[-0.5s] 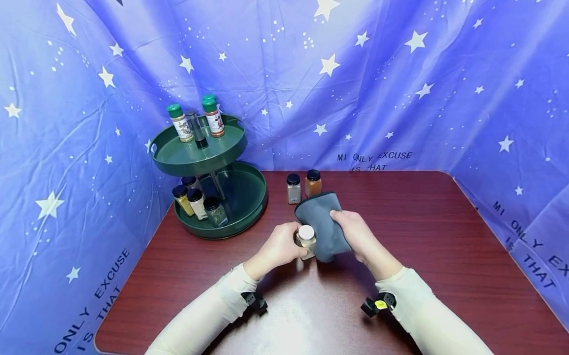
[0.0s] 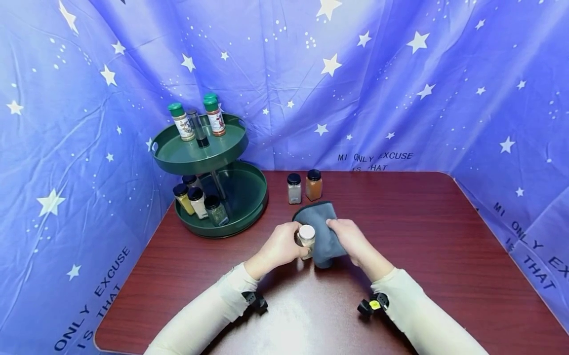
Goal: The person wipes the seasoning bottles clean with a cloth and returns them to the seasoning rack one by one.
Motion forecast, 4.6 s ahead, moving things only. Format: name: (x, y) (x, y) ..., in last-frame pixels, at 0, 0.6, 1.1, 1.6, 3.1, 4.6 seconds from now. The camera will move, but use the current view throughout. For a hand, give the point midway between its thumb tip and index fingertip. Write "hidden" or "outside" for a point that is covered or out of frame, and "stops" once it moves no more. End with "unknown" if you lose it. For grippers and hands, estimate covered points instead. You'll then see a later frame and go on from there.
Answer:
gray cleaning cloth: (321, 232) (328, 217) (332, 213) (333, 211) (324, 220) (326, 225)
white-capped seasoning bottle: (306, 241) (306, 241) (306, 240) (304, 236) (304, 217) (302, 215)
left hand: (314, 245) (314, 245) (318, 245) (314, 239) (315, 222) (313, 219)
right hand: (335, 226) (346, 208) (350, 205) (349, 206) (338, 212) (339, 212)

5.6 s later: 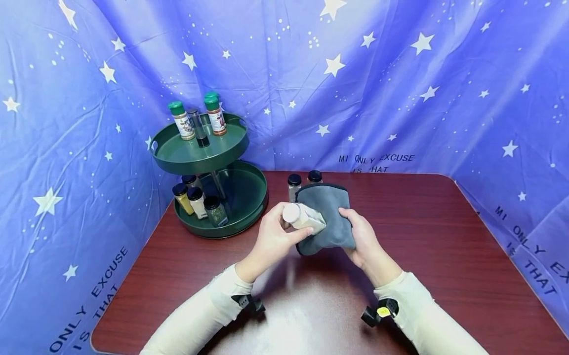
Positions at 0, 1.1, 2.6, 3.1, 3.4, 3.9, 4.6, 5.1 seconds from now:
white-capped seasoning bottle: (302, 217) (285, 208) (237, 189) (235, 193) stops
left hand: (315, 222) (295, 210) (244, 191) (240, 193) (239, 193) (238, 192) (249, 179) (276, 175)
right hand: (345, 210) (352, 202) (353, 203) stops

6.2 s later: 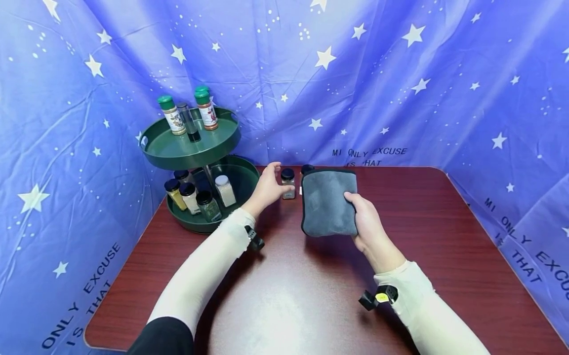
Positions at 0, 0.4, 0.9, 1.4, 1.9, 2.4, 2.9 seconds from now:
black-capped bottle of gray seasoning: (288, 183) (288, 184) (288, 184) (288, 184) (285, 185) (285, 188) (286, 205)
left hand: (294, 175) (294, 174) (296, 179) (297, 184) (295, 184) (294, 189) (296, 206)

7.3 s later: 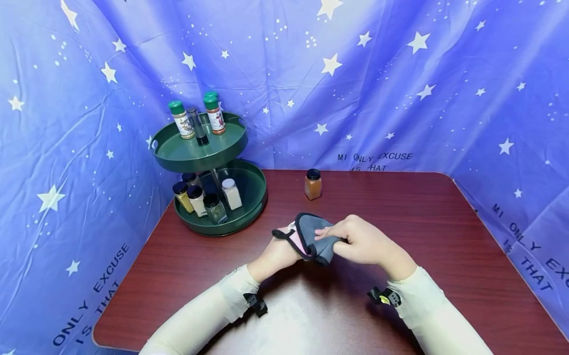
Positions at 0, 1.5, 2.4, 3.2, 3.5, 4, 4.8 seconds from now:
gray cleaning cloth: (313, 238) (328, 231) (325, 241) (336, 221) (337, 220) (335, 220) (326, 228)
left hand: (327, 244) (318, 246) (317, 245) (316, 244) stops
right hand: (333, 243) (340, 218) (336, 225) (352, 206) (353, 206) (349, 209) (337, 218)

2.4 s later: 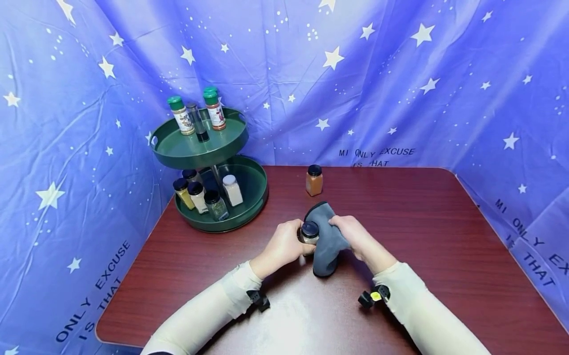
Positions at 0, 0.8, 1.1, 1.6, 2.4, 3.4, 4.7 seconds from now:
gray cleaning cloth: (327, 238) (338, 218) (339, 217) (337, 217) (328, 225) (326, 235) (331, 225)
right hand: (338, 222) (355, 203) (356, 203) (351, 206) (339, 215) (336, 222) (345, 211)

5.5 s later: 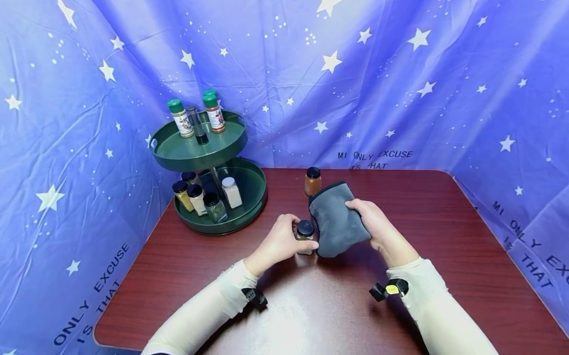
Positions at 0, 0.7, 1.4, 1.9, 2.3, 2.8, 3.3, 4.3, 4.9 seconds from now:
gray cleaning cloth: (337, 220) (334, 221) (324, 235) (328, 224) (326, 233) (327, 229) (330, 226) (336, 220) (339, 220)
right hand: (352, 206) (348, 208) (333, 224) (342, 213) (336, 221) (339, 218) (342, 214) (351, 206) (353, 207)

